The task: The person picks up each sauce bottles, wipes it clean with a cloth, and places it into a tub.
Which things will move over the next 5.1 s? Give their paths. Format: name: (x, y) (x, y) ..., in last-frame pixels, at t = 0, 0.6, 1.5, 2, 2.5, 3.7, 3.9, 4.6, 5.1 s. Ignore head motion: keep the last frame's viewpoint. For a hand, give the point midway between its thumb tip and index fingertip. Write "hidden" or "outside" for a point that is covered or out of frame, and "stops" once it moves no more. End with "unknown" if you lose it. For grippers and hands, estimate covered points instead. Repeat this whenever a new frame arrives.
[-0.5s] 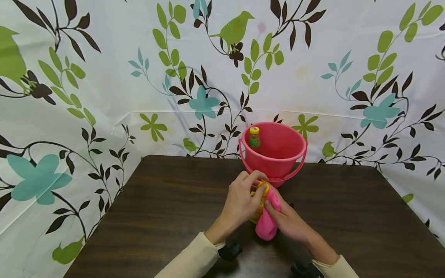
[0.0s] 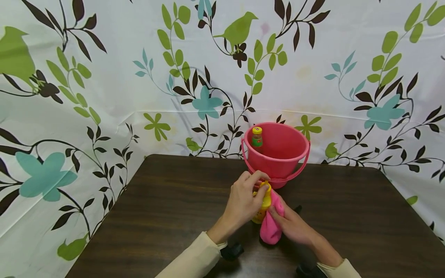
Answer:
pink cloth: (272, 221) (272, 227) (276, 226) (278, 215) (282, 205) (295, 198) (302, 203) (350, 211) (392, 222)
right hand: (259, 199) (260, 205) (259, 203) (263, 186) (269, 176) (289, 170) (298, 174) (351, 183) (394, 190)

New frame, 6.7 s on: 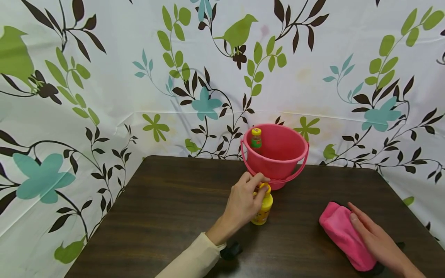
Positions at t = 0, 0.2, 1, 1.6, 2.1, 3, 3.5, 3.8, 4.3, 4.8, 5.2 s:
yellow squeeze bottle: (263, 206) (263, 206) (263, 207) (263, 207) (263, 207) (262, 206) (262, 206) (261, 205) (262, 205) (260, 199) (260, 189)
pink cloth: (346, 236) (343, 234) (342, 228) (339, 239) stops
left hand: (261, 187) (261, 186) (262, 186) (261, 187) (261, 187) (261, 190) (262, 190) (261, 189) (261, 188) (259, 179) (259, 166)
right hand: (342, 208) (331, 214) (320, 224) (318, 210) (307, 176) (279, 158) stops

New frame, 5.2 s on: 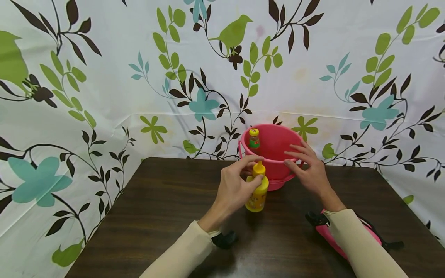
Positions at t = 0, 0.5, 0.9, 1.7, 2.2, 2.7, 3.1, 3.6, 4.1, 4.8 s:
yellow squeeze bottle: (257, 190) (253, 165) (253, 147) (261, 134) (264, 128) (266, 131) (263, 138) (262, 148) (261, 152) (269, 157)
left hand: (255, 167) (252, 139) (251, 117) (258, 103) (261, 97) (264, 104) (262, 116) (258, 132) (256, 141) (253, 134)

